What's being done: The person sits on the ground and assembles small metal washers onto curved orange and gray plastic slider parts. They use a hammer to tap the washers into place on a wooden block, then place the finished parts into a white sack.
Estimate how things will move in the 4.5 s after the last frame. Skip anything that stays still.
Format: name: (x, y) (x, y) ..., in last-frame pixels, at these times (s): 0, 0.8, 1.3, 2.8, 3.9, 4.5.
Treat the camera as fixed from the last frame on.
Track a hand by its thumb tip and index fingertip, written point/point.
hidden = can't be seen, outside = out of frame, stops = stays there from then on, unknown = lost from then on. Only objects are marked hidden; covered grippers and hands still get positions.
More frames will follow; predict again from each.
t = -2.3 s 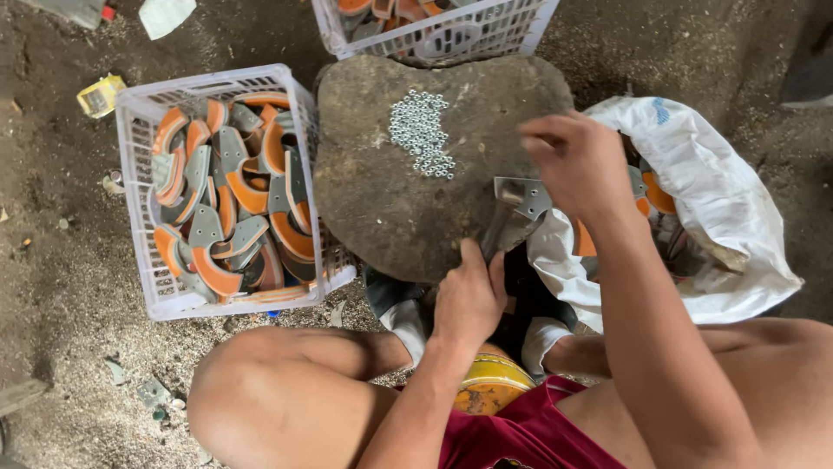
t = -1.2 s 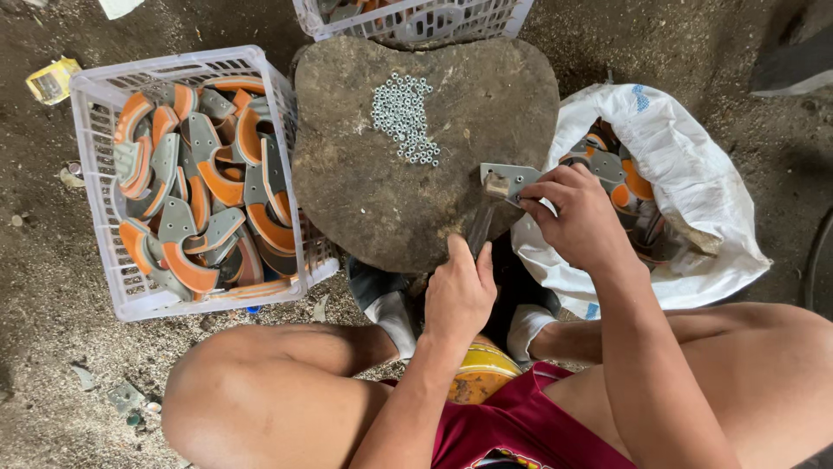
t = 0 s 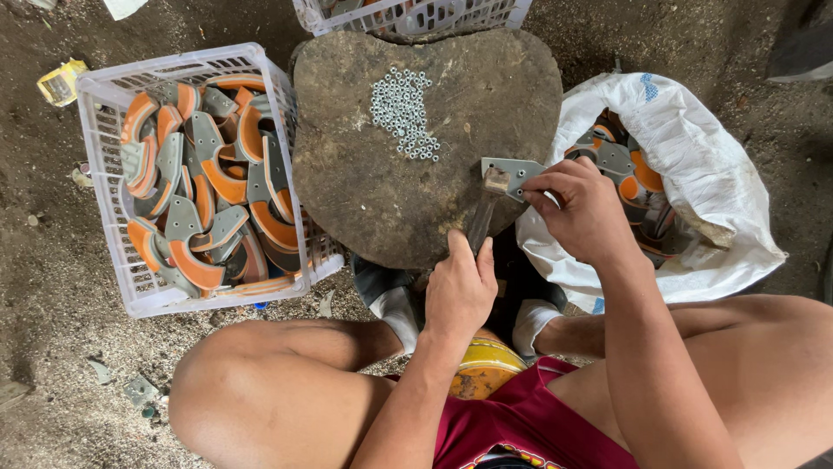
metal hammer: (483, 212) (533, 241) (524, 220) (495, 220) stops
left hand: (490, 244)/(465, 245) (523, 267)/(500, 258) (521, 263)/(498, 249) (495, 253)/(473, 259) stops
right hand: (534, 196)/(530, 182) (550, 190)/(554, 176) (553, 190)/(556, 177) (433, 148)/(428, 131) (493, 170)/(492, 160) (511, 153)/(511, 140)

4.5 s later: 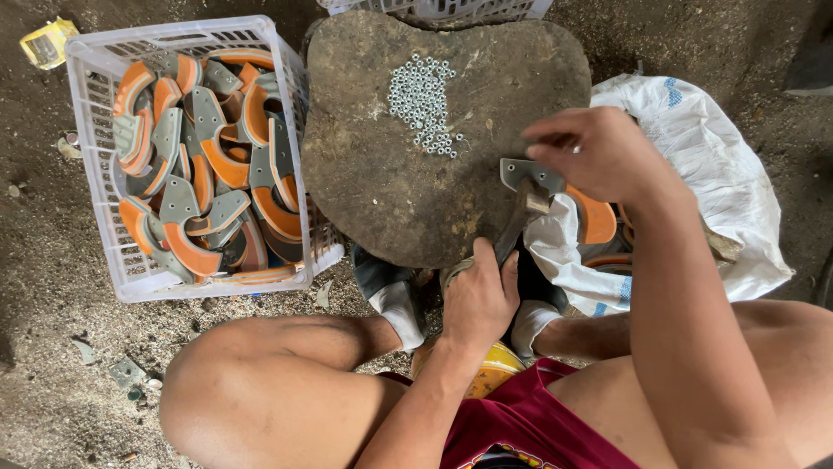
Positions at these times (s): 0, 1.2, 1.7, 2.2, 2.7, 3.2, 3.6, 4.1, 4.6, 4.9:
metal hammer: (517, 221) (518, 228) (525, 220) (470, 214) (474, 217) (468, 211) (461, 208) (476, 217) (497, 222) (500, 220)
orange and gray curved slider: (560, 188) (570, 184) (572, 184) (600, 167) hidden hidden hidden hidden hidden hidden
blue and gray curved slider: hidden hidden hidden hidden (584, 190) (584, 190) (578, 221) (615, 186) (566, 195) (568, 196)
left hand: (515, 255)/(489, 255) (529, 272)/(513, 245) (528, 246)/(508, 233) (485, 246)/(472, 253) (485, 247)/(470, 247) (480, 243)/(469, 246) (474, 238)/(465, 242) (485, 249)/(468, 254) (498, 254)/(472, 244) (500, 252)/(474, 244)
right hand: (539, 153)/(539, 138) (570, 190)/(569, 199) (569, 190)/(569, 198) (601, 156)/(595, 185) (646, 133)/(629, 135) (562, 206)/(585, 192) (558, 237)/(573, 244) (636, 188)/(616, 197) (577, 202)/(585, 188) (547, 230)/(543, 209)

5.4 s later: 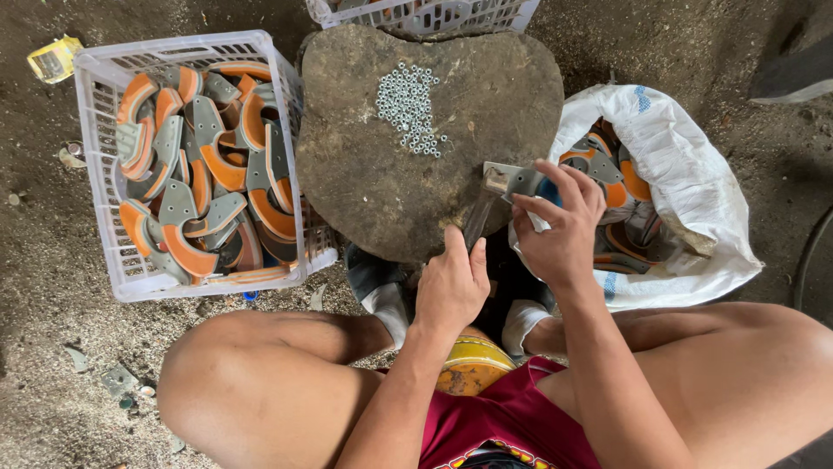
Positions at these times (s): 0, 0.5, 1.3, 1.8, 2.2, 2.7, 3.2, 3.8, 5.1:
metal hammer: (482, 210) (482, 210) (485, 207) (486, 206) (485, 209) (491, 208) (487, 209) (486, 209) (546, 209)
blue and gray curved slider: (538, 186) (540, 183) (540, 198) (535, 189) (537, 181) (533, 185) (536, 184) (536, 179) (556, 190)
left hand: (483, 241)/(458, 237) (483, 243)/(458, 235) (485, 239)/(462, 241) (485, 238)/(462, 236) (487, 241)/(460, 235) (491, 242)/(467, 247) (489, 242)/(463, 239) (489, 242)/(461, 235) (535, 240)/(511, 228)
right hand: (519, 212)/(517, 201) (523, 208)/(523, 197) (512, 151)/(516, 127) (527, 203)/(538, 172) (530, 195)/(536, 163) (451, 141)/(443, 128) (533, 174)/(532, 165) (527, 182)/(526, 168) (555, 195)/(547, 197)

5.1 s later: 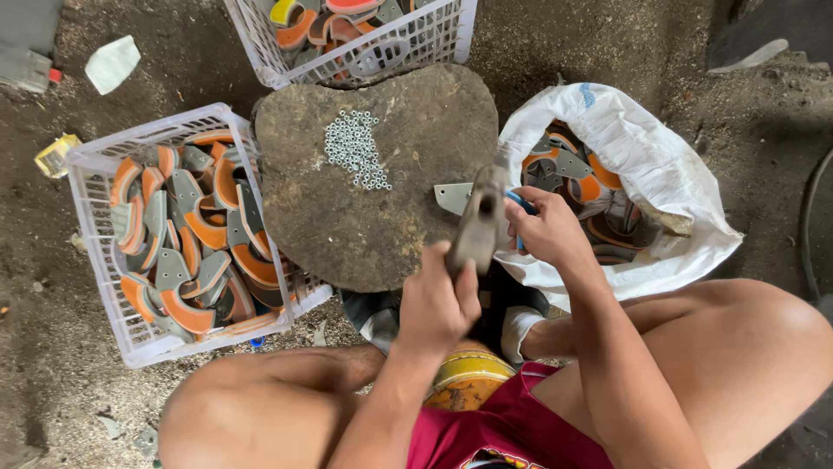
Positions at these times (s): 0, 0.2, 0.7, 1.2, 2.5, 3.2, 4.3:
metal hammer: (479, 221) (458, 201) (437, 202) (444, 225) (441, 223) (442, 228) (437, 223)
blue and gray curved slider: (505, 198) (491, 192) (491, 197) (492, 199) (479, 196) (482, 196) (485, 194)
left hand: (472, 252)/(451, 244) (459, 247)/(439, 241) (447, 247)/(432, 244) (448, 253)/(429, 249) (446, 257)/(427, 260) (448, 258)/(422, 253) (444, 260)/(430, 258)
right hand: (504, 203)/(501, 205) (501, 202)/(500, 201) (501, 200)/(500, 204) (502, 200)/(504, 206) (462, 175)/(462, 168) (481, 211)/(466, 204) (490, 199)/(496, 197)

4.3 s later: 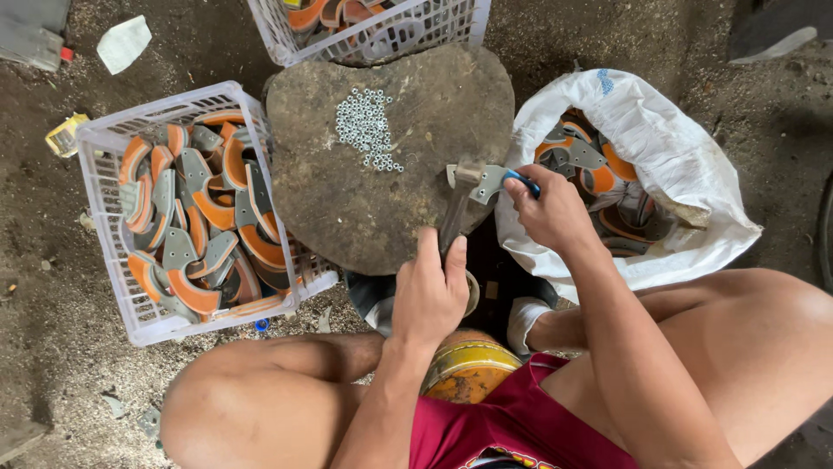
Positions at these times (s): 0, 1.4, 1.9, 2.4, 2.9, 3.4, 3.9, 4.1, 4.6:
metal hammer: (457, 206) (466, 217) (466, 212) (469, 217) (467, 217) (464, 219) (474, 186) (448, 202) (447, 195)
left hand: (464, 244)/(449, 242) (466, 249)/(442, 245) (465, 248)/(447, 254) (466, 250)/(448, 256) (466, 250)/(446, 256) (465, 251)/(446, 253) (467, 256)/(447, 238) (455, 234)/(435, 224) (447, 225)/(429, 224)
right hand: (510, 184)/(515, 182) (468, 146)/(463, 134) (390, 127)/(372, 127) (466, 161)/(461, 156) (455, 170)/(457, 160) (504, 164)/(515, 161) (512, 181)/(518, 193) stops

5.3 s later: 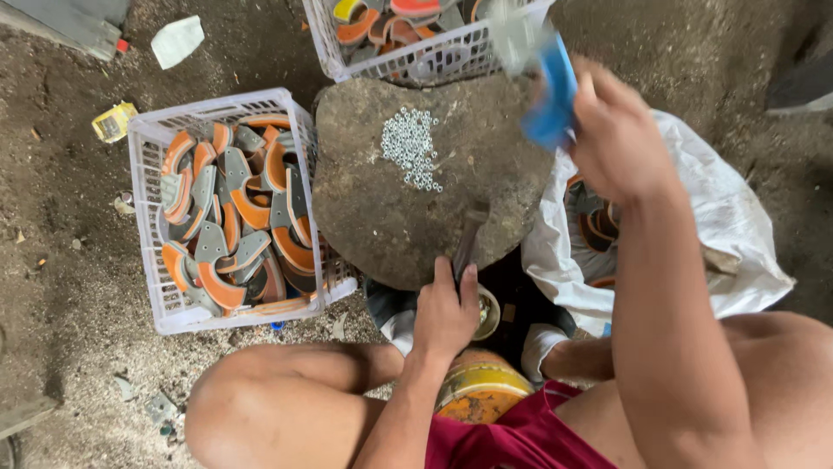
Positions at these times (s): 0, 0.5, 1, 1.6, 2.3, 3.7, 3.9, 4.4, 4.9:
metal hammer: (469, 238) (464, 236) (452, 231) (469, 236) (483, 229) stops
blue and gray curved slider: (547, 72) hidden hidden hidden hidden hidden hidden hidden (355, 37)
brown and gray curved slider: hidden hidden hidden (550, 200) (537, 201) (527, 197) (529, 199) (529, 199) (537, 202)
left hand: (471, 268)/(455, 272) (470, 263)/(457, 269) (459, 257)/(455, 264) (476, 265)/(461, 269) (486, 260)/(466, 257) stops
right hand: (577, 91)/(561, 90) (610, 175)/(607, 188) (572, 255)/(584, 261) (574, 200)/(560, 209) (553, 202)/(547, 213) (526, 200)/(525, 188) (526, 199)/(523, 189) (525, 199)/(519, 188) (544, 208)/(547, 207)

